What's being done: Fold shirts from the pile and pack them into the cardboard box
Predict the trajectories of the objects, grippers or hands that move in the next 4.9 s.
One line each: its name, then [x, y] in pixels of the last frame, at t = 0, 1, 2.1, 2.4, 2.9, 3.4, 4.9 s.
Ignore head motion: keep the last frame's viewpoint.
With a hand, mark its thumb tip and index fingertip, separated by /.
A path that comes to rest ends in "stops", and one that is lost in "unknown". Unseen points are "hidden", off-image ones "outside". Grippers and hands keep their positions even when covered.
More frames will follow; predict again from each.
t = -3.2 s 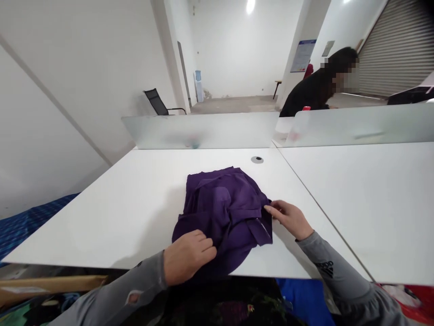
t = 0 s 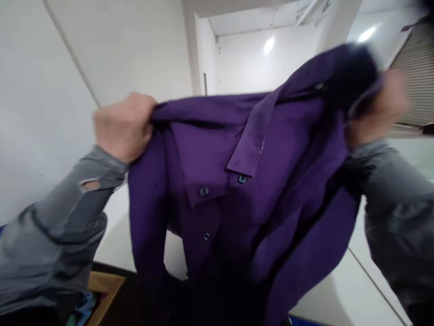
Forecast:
purple button-up shirt: [248, 190] [230, 216] [232, 208] [234, 213] [229, 224] [230, 220] [228, 212]
left hand: [150, 119]/[156, 109] [185, 219]/[189, 215] [195, 213]/[192, 216] [180, 217]/[174, 223] [209, 181]/[211, 176] [210, 157]/[210, 156] [219, 212]/[219, 198]

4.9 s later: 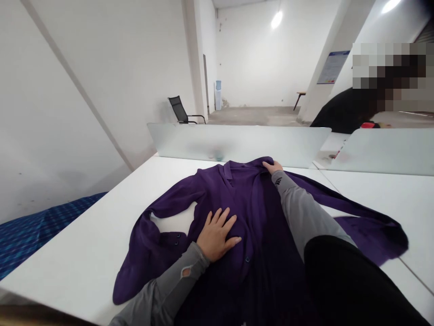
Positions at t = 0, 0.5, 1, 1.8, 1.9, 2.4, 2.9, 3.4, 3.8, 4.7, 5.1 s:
purple button-up shirt: [248, 231] [250, 234] [252, 233] [251, 237] [252, 236] [257, 251] [266, 276] [269, 281] [268, 290] [262, 274] [267, 280]
left hand: [240, 239]/[237, 216] [239, 237]/[236, 215] [239, 238]/[236, 217] [237, 238]/[234, 217] [236, 237]/[233, 215] [201, 308]/[188, 287] [191, 315]/[185, 314] outside outside outside outside
right hand: [264, 163]/[266, 161] [225, 182]/[230, 184] [261, 166]/[262, 165] [257, 193]/[255, 192] [259, 234]/[256, 231] outside outside outside outside outside outside

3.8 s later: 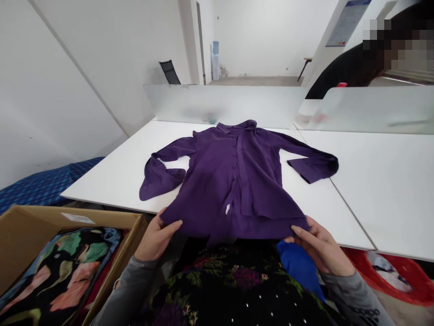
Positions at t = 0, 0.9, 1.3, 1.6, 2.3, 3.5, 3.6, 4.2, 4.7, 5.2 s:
left hand: [182, 220]/[178, 207] [223, 223]/[218, 216] [225, 211]/[222, 215] [242, 233]/[242, 230] [261, 164]/[257, 161] [227, 196]/[228, 187] [225, 196]/[227, 189] [238, 211]/[243, 202] [234, 240]/[238, 234] [228, 172]/[229, 177]
right hand: [294, 226]/[290, 221] [282, 222]/[282, 208] [281, 213]/[276, 208] [271, 212]/[263, 198] [267, 229]/[258, 224] [290, 223]/[286, 212] [297, 223]/[293, 214] [316, 248]/[320, 252] [284, 247]/[272, 241] [260, 149]/[255, 153]

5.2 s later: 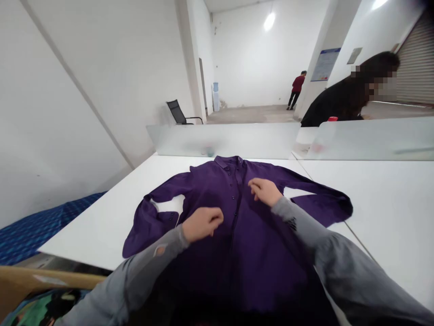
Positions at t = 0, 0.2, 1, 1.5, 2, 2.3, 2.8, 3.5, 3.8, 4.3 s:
purple button-up shirt: [236, 219] [237, 214] [234, 208] [232, 211] [231, 211] [232, 210] [234, 211] stops
left hand: [220, 221]/[222, 227] [220, 181]/[223, 183] [228, 160]/[231, 159] [233, 158]/[233, 160] [215, 163]/[216, 164] [194, 168]/[193, 168] [190, 165]/[188, 167] [218, 169]/[218, 164] [194, 187]/[197, 179] [212, 260]/[222, 236]
right hand: [255, 189]/[250, 193] [259, 179]/[255, 181] [256, 186]/[253, 187] [256, 184]/[254, 185] [261, 181]/[259, 181] [271, 164]/[274, 162] [271, 163]/[272, 162] [233, 171]/[233, 167] [241, 187]/[243, 177] [253, 250]/[247, 228]

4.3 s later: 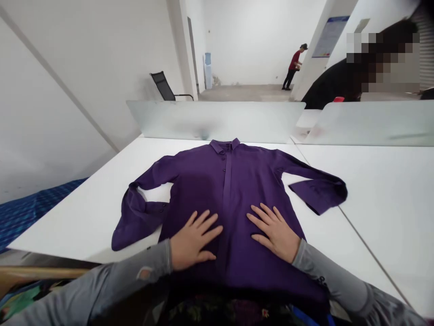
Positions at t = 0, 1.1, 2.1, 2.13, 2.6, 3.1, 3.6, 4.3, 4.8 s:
left hand: [211, 248]/[222, 224] [223, 308]/[228, 307] [233, 290]/[253, 277] [233, 289]/[253, 278] [280, 240]/[281, 215] [281, 237]/[280, 213] [281, 237]/[279, 212] [213, 178]/[217, 173] [144, 198]/[134, 198]
right hand: [254, 236]/[247, 215] [313, 251]/[314, 249] outside/[347, 307] outside/[351, 311] [326, 203]/[321, 197] outside/[412, 101] [248, 138]/[245, 135] [255, 172]/[257, 163] [252, 176]/[250, 167]

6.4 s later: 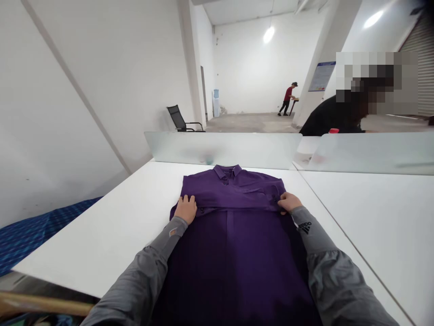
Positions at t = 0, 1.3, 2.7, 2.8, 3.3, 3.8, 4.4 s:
purple button-up shirt: [231, 228] [229, 227] [227, 241] [228, 247] [230, 276] [236, 204] [232, 204]
left hand: [194, 203]/[195, 200] [207, 189]/[204, 184] outside/[160, 317] outside/[153, 318] outside/[126, 323] [189, 177]/[190, 181] [194, 226]/[206, 216]
right hand: [278, 200]/[281, 197] [249, 195]/[250, 188] outside outside outside [276, 181]/[275, 179] [284, 230]/[269, 215]

